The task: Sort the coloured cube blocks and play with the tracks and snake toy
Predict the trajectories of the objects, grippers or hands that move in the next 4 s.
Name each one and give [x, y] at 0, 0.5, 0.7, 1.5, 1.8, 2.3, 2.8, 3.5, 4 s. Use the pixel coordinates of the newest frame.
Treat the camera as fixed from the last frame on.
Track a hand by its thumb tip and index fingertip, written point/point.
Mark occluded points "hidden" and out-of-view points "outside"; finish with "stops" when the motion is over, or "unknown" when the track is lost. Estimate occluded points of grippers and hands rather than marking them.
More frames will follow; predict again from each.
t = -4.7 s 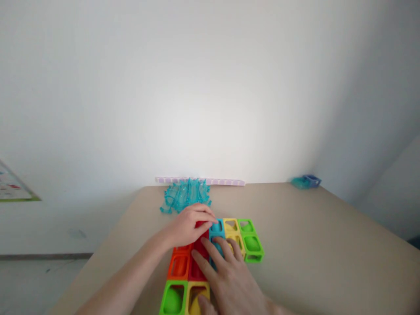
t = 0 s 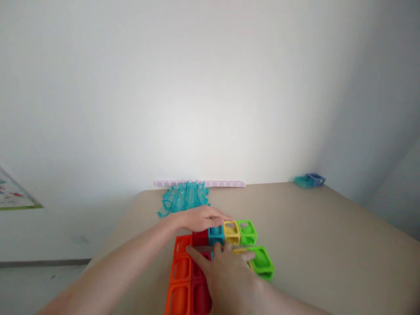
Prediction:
row of five coloured cubes: [220, 264] [221, 263] [221, 268] [234, 275] [246, 273] [253, 283] [246, 272] [244, 269] [240, 269]
cluster of coloured cubes: [198, 301] [198, 300] [196, 300] [209, 306] [226, 298] [234, 307] [231, 307] [228, 306] [225, 307]
left hand: [228, 225]/[238, 227] [228, 242]/[234, 232] [227, 241]/[232, 228] [225, 237]/[232, 227] [218, 239]/[227, 227] [229, 284]/[234, 250] [219, 278]/[231, 257] [197, 244]/[199, 222] [220, 298]/[235, 271]
right hand: [205, 277]/[190, 247] [202, 300]/[192, 269] outside/[191, 274] [218, 305]/[199, 276] outside/[221, 262] [278, 303]/[258, 262] [266, 286]/[253, 253] [270, 280]/[257, 255] [267, 283]/[255, 252]

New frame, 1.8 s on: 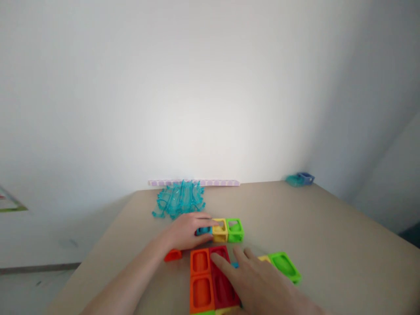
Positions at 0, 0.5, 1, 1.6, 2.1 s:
row of five coloured cubes: [240, 269] [246, 278] [239, 267] [237, 265] [233, 265]
cluster of coloured cubes: [219, 295] [227, 303] [224, 302] [221, 302] [218, 303]
left hand: [212, 237]/[221, 225] [222, 280]/[227, 247] [213, 275]/[224, 254] [191, 243]/[194, 221] [213, 294]/[229, 267]
right hand: outside/[215, 259] [270, 296]/[250, 258] [258, 280]/[246, 249] [262, 274]/[250, 251] [259, 277]/[248, 248]

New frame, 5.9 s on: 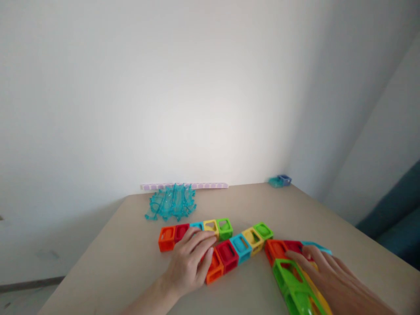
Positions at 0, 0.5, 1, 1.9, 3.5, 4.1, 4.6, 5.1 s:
row of five coloured cubes: [196, 230] [193, 233] [175, 242] [193, 261] [194, 259] [190, 257] [188, 256] [187, 252]
row of five coloured cubes: [240, 249] [240, 249] [241, 247] [218, 272] [213, 260] [209, 256] [205, 255] [205, 250]
cluster of coloured cubes: hidden [301, 258] [237, 223] [237, 223] [237, 223] [238, 219] [241, 230] [240, 234]
left hand: [209, 253]/[218, 240] [188, 238]/[199, 233] [162, 248]/[171, 246] [184, 265]/[185, 271] [202, 291]/[221, 269] [199, 275]/[205, 266] [197, 275]/[202, 265] [197, 265]/[201, 259]

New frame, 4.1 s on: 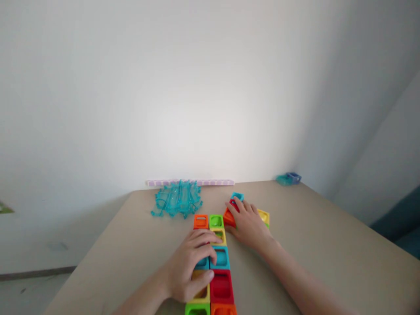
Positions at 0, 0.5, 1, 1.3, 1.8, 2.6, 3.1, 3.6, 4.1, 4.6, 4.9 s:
row of five coloured cubes: [200, 258] [198, 257] [197, 252] [194, 248] stops
row of five coloured cubes: [220, 257] [216, 256] [215, 249] [211, 245] stops
cluster of coloured cubes: [247, 217] [250, 228] [249, 233] [248, 234] [249, 253] [247, 274] stops
left hand: [210, 277]/[216, 267] [208, 276]/[212, 266] [207, 266]/[211, 259] [205, 261]/[207, 255] [204, 260]/[207, 255] [203, 260]/[211, 256] [214, 297]/[230, 273] [214, 295]/[229, 275] [213, 295]/[228, 277] stops
right hand: [227, 220]/[228, 202] [230, 221]/[233, 204] [252, 204]/[252, 205] [241, 213]/[239, 206] [236, 231]/[233, 222] [250, 235]/[241, 232] [269, 250]/[251, 243] [250, 260]/[249, 246] [252, 259]/[252, 250] [254, 259]/[252, 250] [255, 259]/[255, 250]

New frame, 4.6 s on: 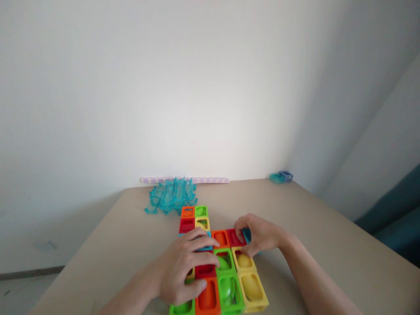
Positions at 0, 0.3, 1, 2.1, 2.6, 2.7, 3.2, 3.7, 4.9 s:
row of five coloured cubes: [186, 243] [186, 243] [187, 243] [184, 248] [180, 252] [180, 252] [181, 252] [180, 253] [190, 242]
row of five coloured cubes: [204, 243] [204, 243] [205, 243] [202, 248] [197, 249] [196, 249] [199, 251] [198, 251] [206, 246]
cluster of coloured cubes: [237, 267] [238, 266] [228, 262] [226, 259] [223, 255] [222, 255] [221, 252] [220, 251] [227, 254]
left hand: [202, 287]/[219, 270] [202, 287]/[219, 269] [204, 283]/[220, 267] [202, 265]/[215, 242] [199, 257]/[209, 241] [199, 257]/[209, 241] [200, 261]/[212, 245] [195, 240]/[203, 240] [191, 237]/[196, 220]
right hand: [246, 253]/[245, 245] [247, 253]/[247, 244] [224, 211]/[222, 208] [225, 212]/[231, 223] [254, 266]/[263, 267] [254, 264]/[260, 266] [239, 232]/[241, 240] [225, 222]/[224, 227] [226, 217]/[221, 212]

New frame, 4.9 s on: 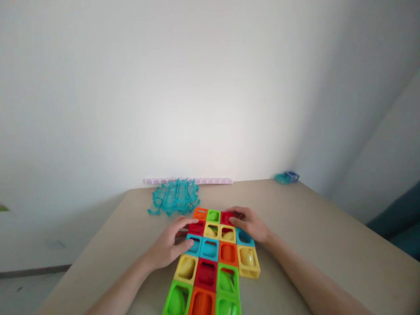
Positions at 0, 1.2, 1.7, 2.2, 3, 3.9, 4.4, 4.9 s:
row of five coloured cubes: [193, 245] [193, 231] [188, 231] stops
row of five coloured cubes: [209, 249] [197, 249] [188, 251] stops
cluster of coloured cubes: [231, 258] [202, 281] [192, 280] [191, 287] [188, 280] stops
left hand: [194, 240]/[199, 223] [218, 297]/[234, 270] unknown
right hand: [230, 219]/[224, 214] [233, 239]/[241, 244] [222, 241]/[237, 251] [220, 238]/[234, 250] [220, 234]/[232, 246] [220, 231]/[229, 243] [221, 232]/[229, 242] [219, 241]/[231, 248]

